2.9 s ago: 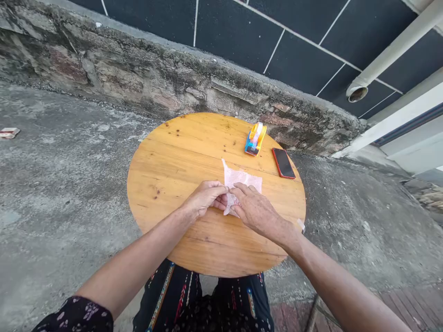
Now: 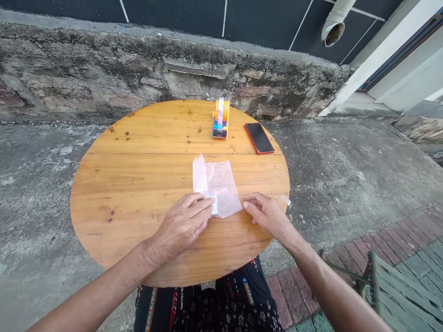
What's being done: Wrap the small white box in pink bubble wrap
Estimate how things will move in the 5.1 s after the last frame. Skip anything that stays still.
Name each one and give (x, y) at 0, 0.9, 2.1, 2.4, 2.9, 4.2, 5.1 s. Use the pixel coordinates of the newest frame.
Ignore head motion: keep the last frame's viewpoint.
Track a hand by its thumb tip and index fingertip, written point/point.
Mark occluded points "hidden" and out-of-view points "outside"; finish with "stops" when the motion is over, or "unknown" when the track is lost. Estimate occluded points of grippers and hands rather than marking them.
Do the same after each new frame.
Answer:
pink bubble wrap sheet: (217, 187) (216, 188) (205, 183) stops
left hand: (206, 215)/(215, 208) (207, 214)/(215, 212) (205, 212)/(212, 213) (204, 212)/(213, 211) (204, 207)/(209, 200) (203, 214)/(210, 193) (204, 212)/(210, 185)
right hand: (245, 204)/(244, 204) (236, 208)/(238, 203) (216, 210)/(216, 197) (214, 212)/(212, 199) (218, 222)/(211, 200) (216, 214)/(216, 195) (215, 217)/(210, 196)

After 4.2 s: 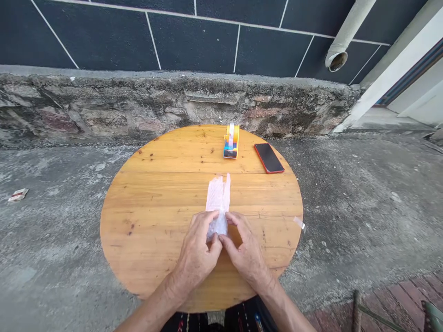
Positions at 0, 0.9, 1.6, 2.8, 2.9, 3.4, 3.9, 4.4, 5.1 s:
left hand: (213, 233)/(220, 212) (213, 231)/(220, 204) (214, 231)/(218, 201) (213, 229)/(222, 224) (214, 229)/(223, 224) (213, 228)/(223, 223) (213, 236)/(225, 229) (215, 228)/(225, 223) (209, 242)/(224, 222)
right hand: (225, 234)/(225, 215) (224, 237)/(219, 215) (220, 236)/(213, 210) (221, 234)/(216, 209) (223, 237)/(219, 212) (224, 236)/(217, 218) (226, 241)/(218, 223) (221, 237)/(216, 220) (221, 235)/(214, 220)

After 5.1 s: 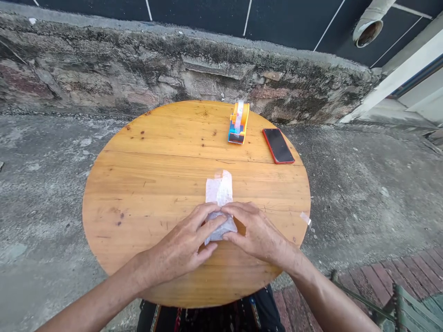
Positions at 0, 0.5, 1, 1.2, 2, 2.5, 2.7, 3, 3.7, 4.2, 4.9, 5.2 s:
small white box: (221, 226) (221, 227) (222, 229) (223, 228) (222, 228) (223, 230) (223, 229) (223, 228) (224, 226) (222, 221) (220, 218) (221, 214)
left hand: (211, 239)/(229, 219) (215, 238)/(229, 222) (215, 239)/(227, 228) (215, 239)/(227, 228) (215, 239)/(227, 230) (211, 239)/(227, 232) (211, 239)/(227, 231) (213, 238)/(227, 231) (215, 235)/(228, 227) (216, 223)/(232, 215) (216, 218)/(226, 213) (214, 224)/(225, 197)
right hand: (225, 233)/(217, 215) (223, 236)/(218, 218) (239, 236)/(224, 210) (234, 200)/(221, 195) (219, 201)/(216, 203) (225, 201)/(221, 205) (220, 203)/(214, 207) (221, 202)/(211, 201) (225, 204)/(216, 206) (233, 204)/(219, 203) (223, 227)/(221, 205) (225, 224)/(220, 206)

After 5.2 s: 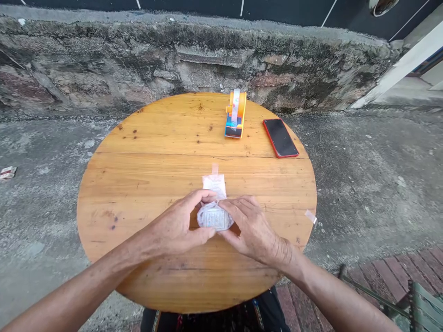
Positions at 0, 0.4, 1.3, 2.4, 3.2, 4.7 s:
pink bubble wrap sheet: (215, 205) (215, 205) (213, 196) (214, 200) (209, 215) (209, 215)
small white box: (215, 217) (216, 218) (214, 197) (214, 198) (209, 216) (209, 217)
left hand: (207, 227)/(219, 198) (205, 226)/(218, 203) (206, 205)/(215, 191) (206, 190)/(206, 199) (207, 236)/(214, 223) (206, 233)/(215, 223)
right hand: (221, 227)/(214, 207) (220, 227)/(215, 209) (216, 210)/(208, 193) (220, 189)/(216, 194) (221, 201)/(214, 204) (213, 183)/(205, 187)

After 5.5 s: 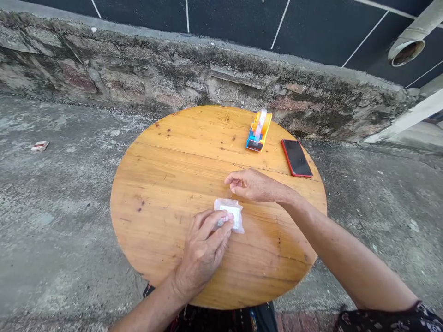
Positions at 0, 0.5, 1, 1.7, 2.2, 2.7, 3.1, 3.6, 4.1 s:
right hand: (235, 188)/(226, 187) (234, 191)/(225, 189) (236, 200)/(226, 198) (233, 213)/(221, 202) (261, 264)/(249, 249) (239, 210)/(234, 195) (235, 210)/(224, 199) (253, 227)/(247, 214) (248, 248)/(245, 231)

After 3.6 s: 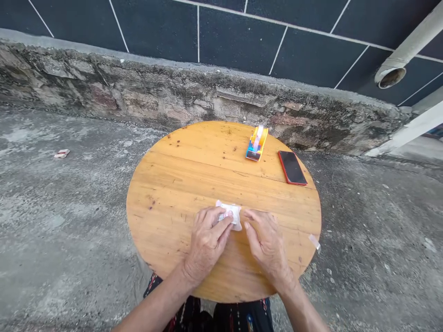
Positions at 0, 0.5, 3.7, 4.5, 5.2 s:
left hand: (229, 224)/(235, 219) (224, 231)/(229, 216) (121, 286)/(123, 278) (223, 219)/(225, 208) (224, 221)/(227, 207)
right hand: (249, 224)/(244, 212) (245, 245)/(243, 228) (252, 241)/(249, 231) (243, 232)/(243, 215) (246, 216)/(241, 209)

